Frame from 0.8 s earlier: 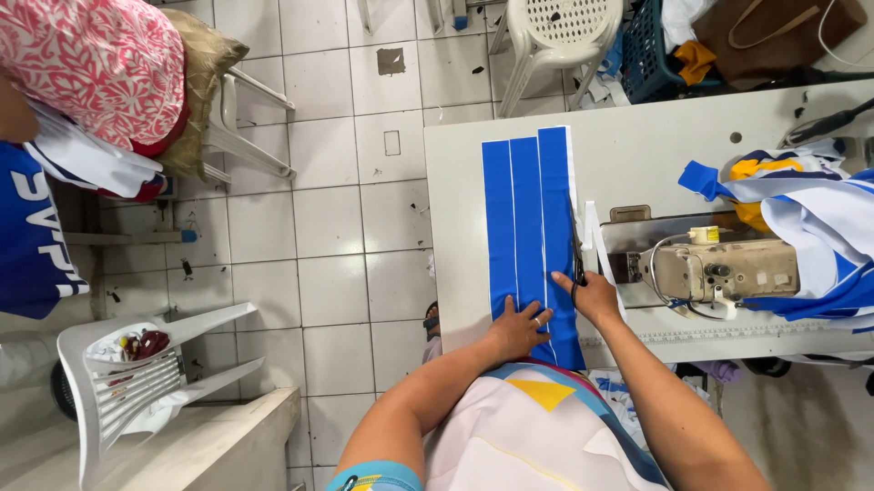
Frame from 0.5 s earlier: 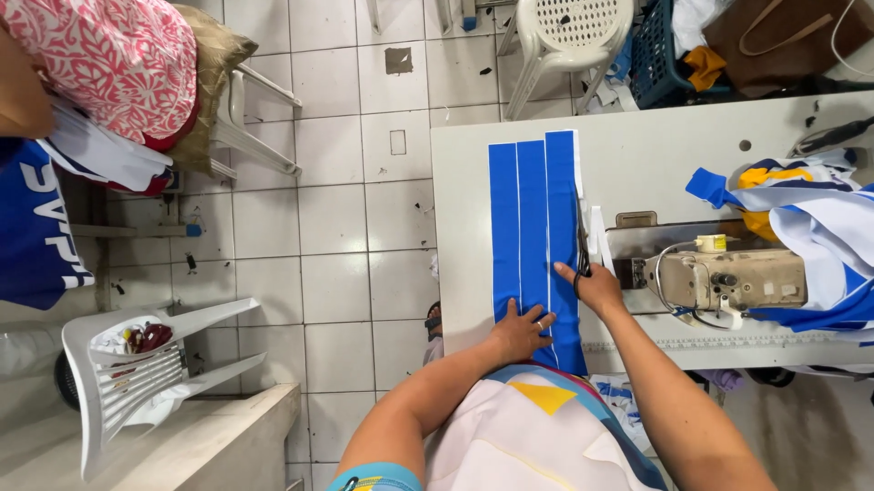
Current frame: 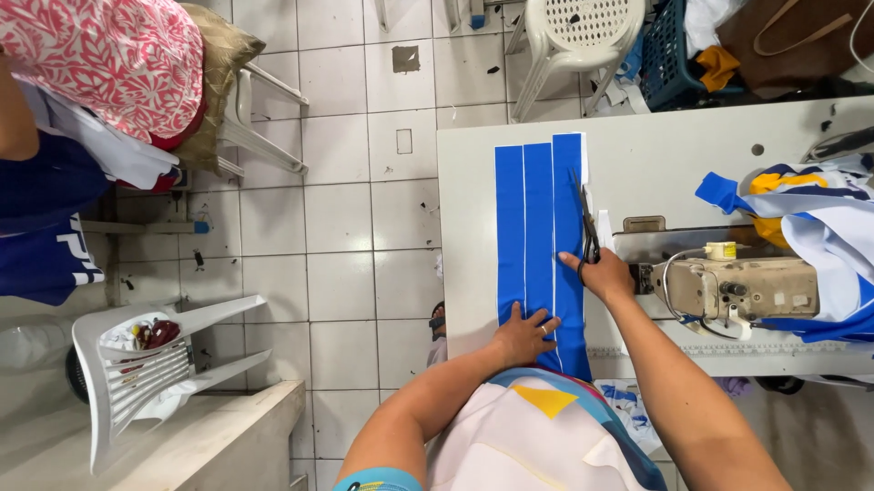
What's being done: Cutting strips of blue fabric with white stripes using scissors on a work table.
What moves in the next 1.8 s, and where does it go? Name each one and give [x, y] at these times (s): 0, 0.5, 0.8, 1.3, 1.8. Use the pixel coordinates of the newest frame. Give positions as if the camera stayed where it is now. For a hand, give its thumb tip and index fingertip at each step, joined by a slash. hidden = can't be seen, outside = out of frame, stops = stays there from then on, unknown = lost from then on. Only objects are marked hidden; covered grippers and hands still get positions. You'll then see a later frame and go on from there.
black scissors: [587, 226] [589, 208] [589, 199] [596, 183] [610, 367]
right hand: [564, 254]/[592, 271] [563, 231]/[584, 254] [563, 219]/[585, 242] [570, 201]/[590, 223] [595, 391]/[605, 419]

